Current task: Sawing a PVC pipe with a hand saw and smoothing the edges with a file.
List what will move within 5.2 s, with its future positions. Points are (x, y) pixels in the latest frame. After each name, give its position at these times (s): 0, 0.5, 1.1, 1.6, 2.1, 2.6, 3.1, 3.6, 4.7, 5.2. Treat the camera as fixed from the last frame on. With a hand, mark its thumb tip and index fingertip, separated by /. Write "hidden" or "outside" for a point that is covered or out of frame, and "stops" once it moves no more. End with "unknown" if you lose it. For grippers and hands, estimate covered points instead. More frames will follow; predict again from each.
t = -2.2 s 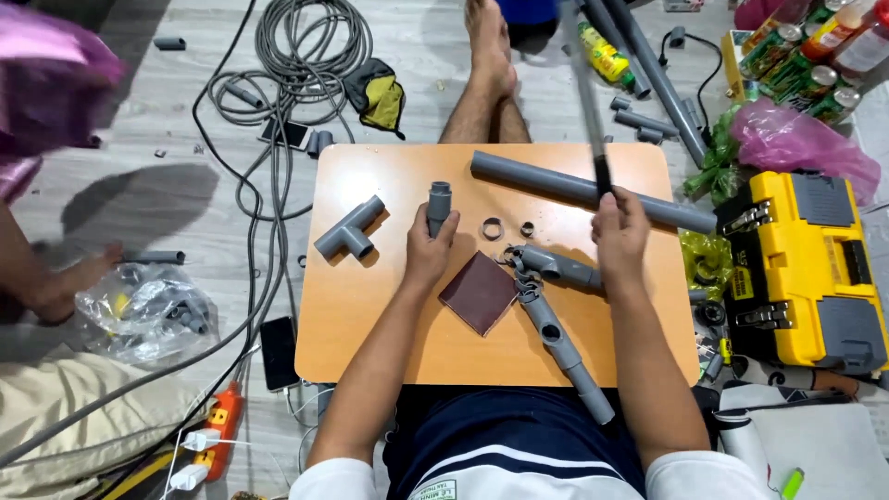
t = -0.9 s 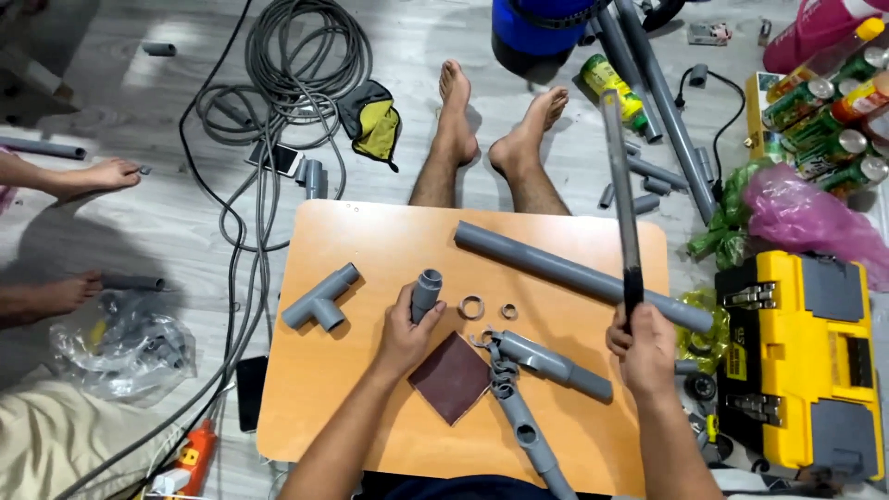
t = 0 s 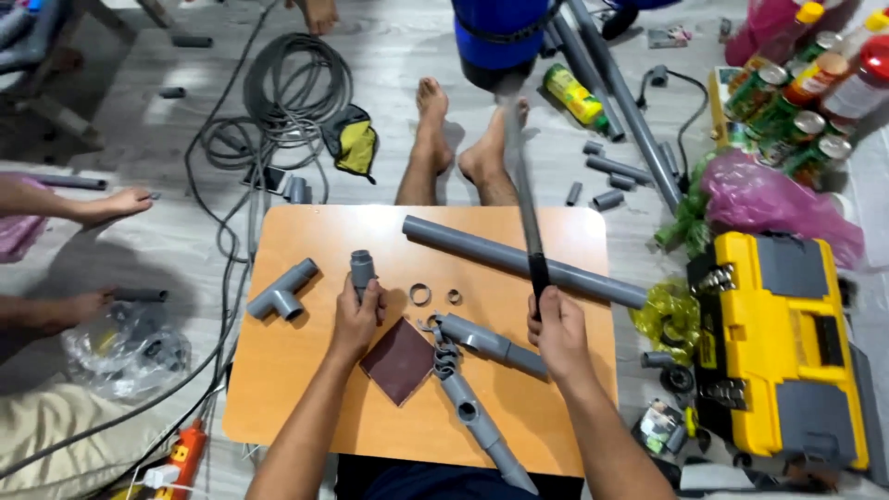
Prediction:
short gray PVC pipe piece: (363, 274) (368, 275) (375, 261) (378, 277) (380, 278) (384, 282) (401, 284) (375, 277) (361, 271) (385, 279)
hacksaw blade with black grip: (525, 199) (566, 208) (483, 206) (401, 247) (417, 264) (387, 268) (388, 268) (389, 271) (402, 263) (394, 272)
left hand: (369, 277)/(378, 287) (373, 276)/(380, 286) (378, 267)/(383, 272) (387, 284)/(385, 271) (389, 288)/(382, 265) (396, 292)/(386, 269) (407, 298)/(395, 274) (386, 282)/(381, 279) (368, 277)/(370, 268) (393, 288)/(388, 275)
right hand: (555, 286)/(530, 318) (557, 290)/(530, 315) (521, 287)/(516, 307) (467, 296)/(467, 288) (463, 302)/(467, 294) (454, 308)/(457, 299) (457, 306)/(456, 296) (457, 309)/(458, 299) (468, 301)/(468, 290) (452, 311)/(453, 297)

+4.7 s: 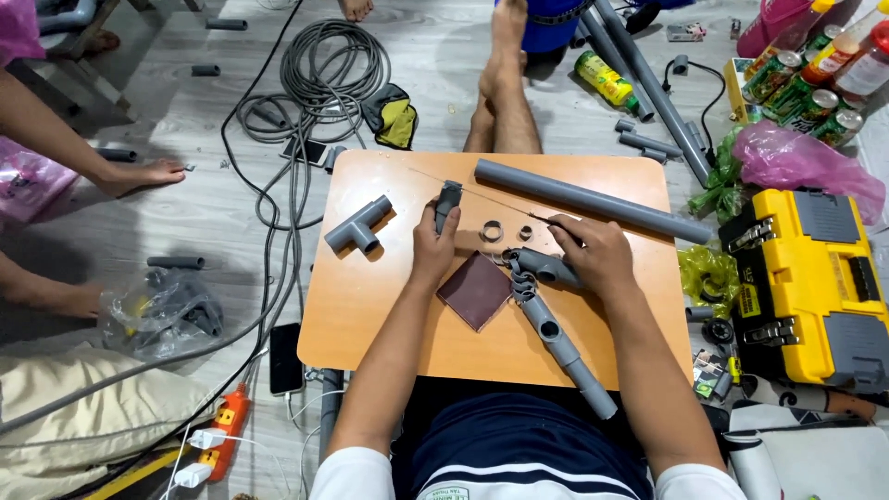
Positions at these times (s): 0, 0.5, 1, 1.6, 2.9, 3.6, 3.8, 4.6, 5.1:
short gray PVC pipe piece: (446, 206) (469, 214) (472, 215) (458, 210) (470, 218) (457, 212) stops
hacksaw blade with black grip: (486, 197) (484, 202) (472, 199) (555, 163) (469, 204) (471, 204) (471, 201) (478, 198) (492, 179)
left hand: (457, 208)/(451, 205) (480, 219)/(468, 212) (482, 220)/(469, 213) (465, 212)/(459, 202) (485, 226)/(467, 206) (477, 223)/(464, 220) (471, 222)/(465, 228) (474, 224)/(464, 220) (473, 218)/(460, 211)
right hand: (554, 229)/(552, 221) (543, 235)/(540, 225) (536, 236)/(535, 225) (589, 213)/(581, 203) (542, 235)/(537, 226) (546, 231)/(540, 227) (544, 230)/(541, 227) (544, 230)/(547, 241) (561, 219)/(557, 217)

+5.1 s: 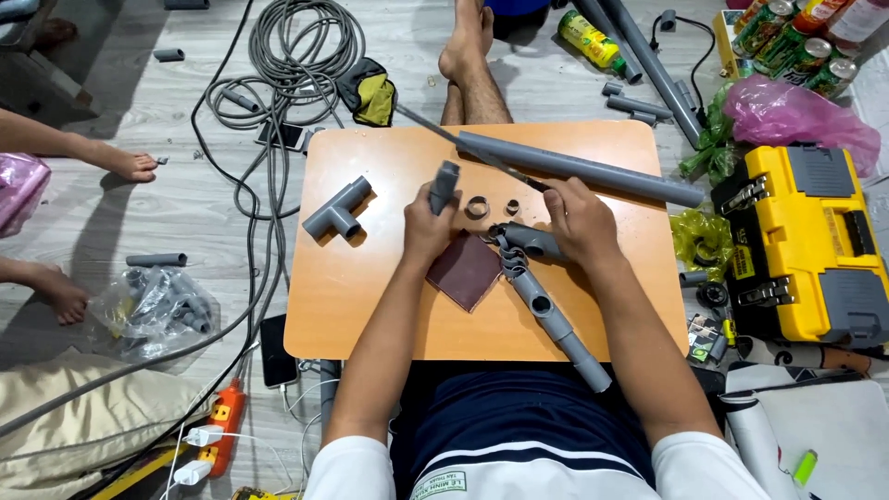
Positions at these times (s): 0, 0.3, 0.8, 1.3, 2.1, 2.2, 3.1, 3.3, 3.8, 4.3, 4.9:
short gray PVC pipe piece: (443, 186) (455, 190) (437, 183) (453, 189) (435, 184) (440, 188) (425, 182) (437, 185) (450, 187) (453, 191) (431, 182)
hacksaw blade with black grip: (475, 151) (455, 175) (455, 169) (442, 166) (441, 172) (446, 164) (473, 169) (468, 169) stops
right hand: (549, 190)/(544, 188) (524, 203)/(530, 194) (525, 205)/(523, 194) (518, 205)/(512, 195) (522, 204)/(522, 186) (524, 202)/(525, 186) (536, 198)/(534, 183) (530, 198)/(531, 187) (531, 203)/(529, 191) stops

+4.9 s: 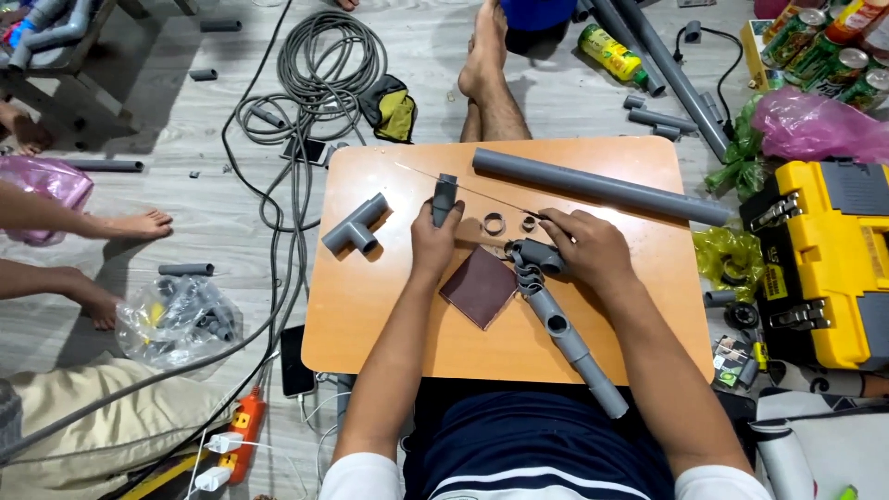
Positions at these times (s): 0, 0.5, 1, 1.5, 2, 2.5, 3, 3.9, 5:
short gray PVC pipe piece: (443, 200) (471, 210) (471, 210) (474, 211) (473, 211) (470, 209) (459, 206) (462, 208) (442, 202)
left hand: (457, 208)/(451, 208) (483, 220)/(470, 207) (482, 222)/(469, 206) (483, 223)/(471, 206) (485, 224)/(473, 205) (482, 221)/(469, 202) (472, 218)/(466, 212) (474, 218)/(468, 222) (460, 211)/(453, 219)

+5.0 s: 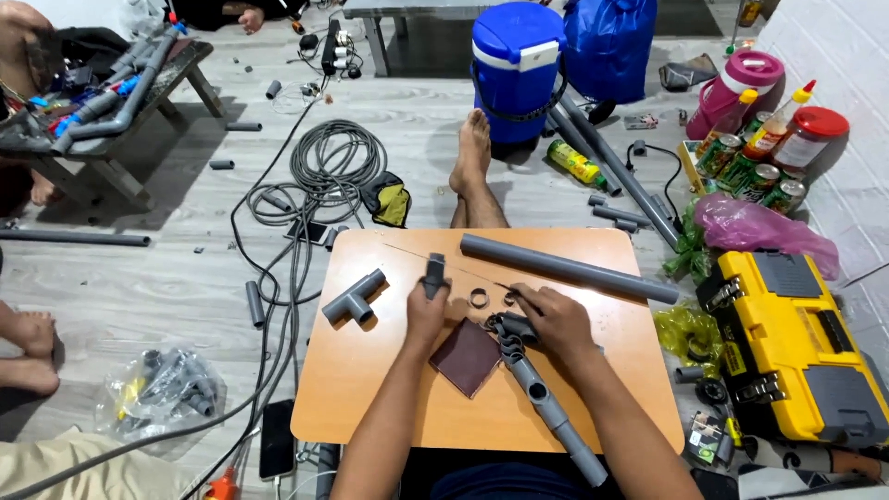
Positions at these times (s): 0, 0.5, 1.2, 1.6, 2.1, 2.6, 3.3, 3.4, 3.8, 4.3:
short gray PVC pipe piece: (433, 275) (445, 278) (441, 277) (443, 277) (459, 286) (442, 279) (452, 287) stops
hacksaw blade with black grip: (450, 268) (451, 265) (451, 267) (450, 265) (446, 266) (448, 271) (441, 285) stops
left hand: (450, 284)/(443, 291) (453, 291)/(451, 291) (453, 286)/(448, 294) (455, 285)/(446, 289) (465, 298)/(454, 291) (457, 286)/(446, 291) (469, 292)/(455, 281) (468, 292)/(457, 280) (464, 297)/(455, 302) (461, 299)/(456, 302)
right hand: (520, 300)/(516, 288) (519, 298)/(514, 287) (519, 301)/(514, 288) (517, 300)/(514, 288) (508, 302)/(506, 289) (510, 302)/(509, 296) (505, 307)/(506, 301) stops

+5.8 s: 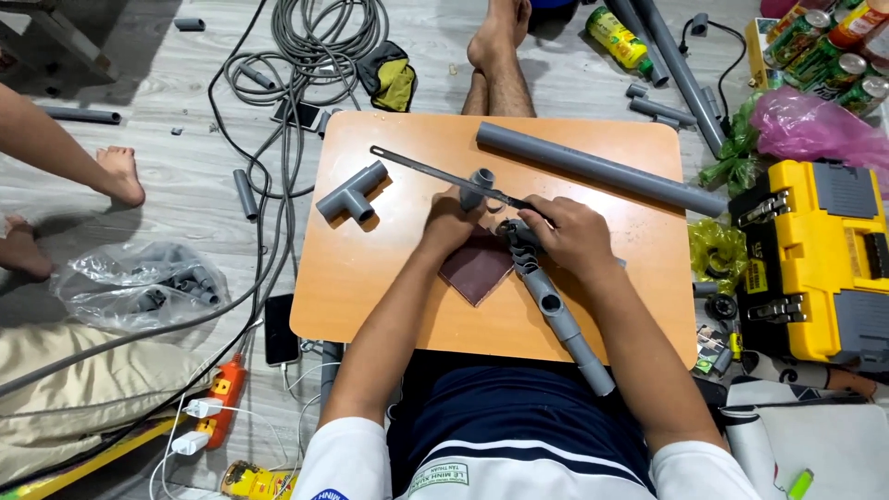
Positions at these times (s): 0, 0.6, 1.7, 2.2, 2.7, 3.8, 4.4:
right hand: (524, 212)/(527, 201) (528, 210)/(530, 200) (537, 207)/(537, 202) (537, 207)/(537, 204) (538, 208)/(536, 204) (545, 201)/(538, 203) (549, 200)/(541, 203)

